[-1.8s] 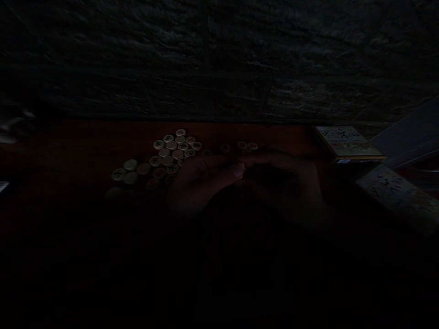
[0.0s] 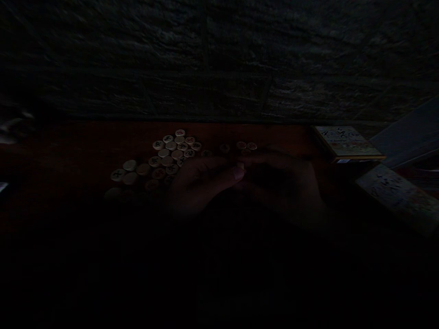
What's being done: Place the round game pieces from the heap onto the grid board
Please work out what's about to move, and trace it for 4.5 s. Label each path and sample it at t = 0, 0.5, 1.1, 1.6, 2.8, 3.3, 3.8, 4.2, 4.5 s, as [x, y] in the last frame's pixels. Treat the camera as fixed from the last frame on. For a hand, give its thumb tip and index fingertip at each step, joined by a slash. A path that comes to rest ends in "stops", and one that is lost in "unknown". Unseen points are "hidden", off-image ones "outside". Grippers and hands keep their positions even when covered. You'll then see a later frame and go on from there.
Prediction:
left hand: [253, 167]/[252, 172] [252, 166]/[252, 170] [255, 170]/[252, 173] [254, 168]/[252, 165] [255, 176]/[252, 169] [254, 172]/[249, 168] [254, 168]/[252, 166] [250, 165]/[245, 169] [248, 165]/[245, 171]

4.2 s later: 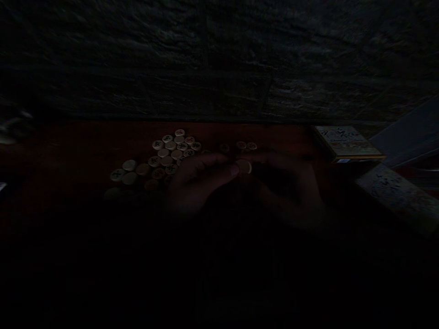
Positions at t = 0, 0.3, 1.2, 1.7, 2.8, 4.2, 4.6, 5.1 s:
left hand: [249, 164]/[245, 168] [248, 164]/[245, 171] [246, 174]/[243, 171] [244, 167]/[240, 163] [251, 171]/[245, 170] [246, 168]/[242, 162] [242, 165]/[242, 160] [244, 165]/[246, 159]
right hand: [243, 183]/[236, 161] [243, 181]/[234, 163] [239, 174]/[240, 166] [244, 168]/[236, 166] [238, 173]/[240, 179] [246, 169]/[234, 161] [241, 177]/[236, 162] [244, 181]/[233, 163]

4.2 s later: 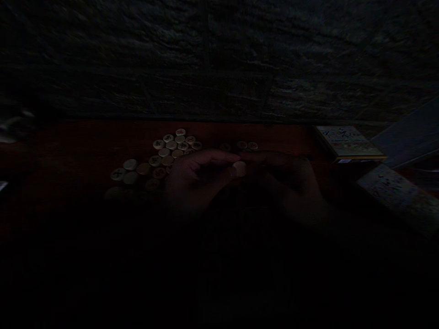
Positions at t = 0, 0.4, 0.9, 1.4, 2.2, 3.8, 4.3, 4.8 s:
round wooden Chinese chess piece: [239, 169] [241, 167] [238, 168] [239, 170] [249, 168] hidden hidden hidden
left hand: [247, 168]/[243, 161] [243, 165]/[243, 160] [245, 165]/[247, 159] [240, 163]/[246, 160] [233, 155]/[238, 159] [211, 204]/[225, 203] stops
right hand: [248, 169]/[236, 161] [242, 177]/[237, 162] [245, 181]/[235, 163] [242, 180]/[237, 165] [248, 178]/[248, 168] unknown

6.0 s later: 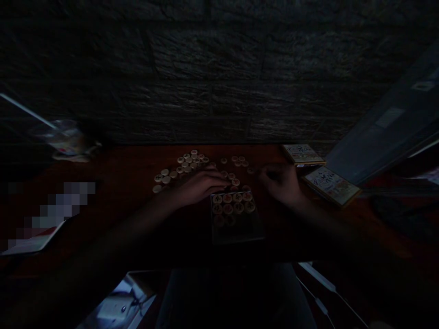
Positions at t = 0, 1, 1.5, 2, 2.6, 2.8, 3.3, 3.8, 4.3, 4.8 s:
left hand: [225, 189]/[232, 188] [238, 165]/[237, 160] [233, 162]/[235, 160] [231, 163]/[235, 161] [233, 170]/[237, 163] [235, 171]/[238, 163] [232, 164]/[234, 162] [233, 165]/[234, 164] [234, 172]/[237, 163] [234, 168]/[235, 161]
right hand: [256, 172]/[260, 182] [241, 156]/[238, 164] [233, 161]/[233, 168] unknown

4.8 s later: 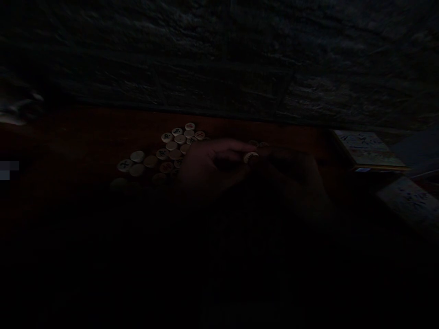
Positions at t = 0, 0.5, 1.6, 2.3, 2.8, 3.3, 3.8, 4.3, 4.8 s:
left hand: [253, 166]/[258, 153] [254, 165]/[257, 154] [256, 173]/[259, 157] [253, 150]/[256, 144] [255, 153]/[255, 152] [257, 156]/[254, 165] [256, 157]/[252, 171] [258, 157]/[250, 177] [259, 159]/[250, 177]
right hand: [248, 158]/[242, 161] [248, 157]/[245, 168] [244, 162]/[248, 164] [255, 154]/[247, 146] [248, 165]/[245, 151] [246, 171]/[246, 153] [245, 173]/[246, 151] [245, 174]/[247, 152] [246, 173]/[248, 155]

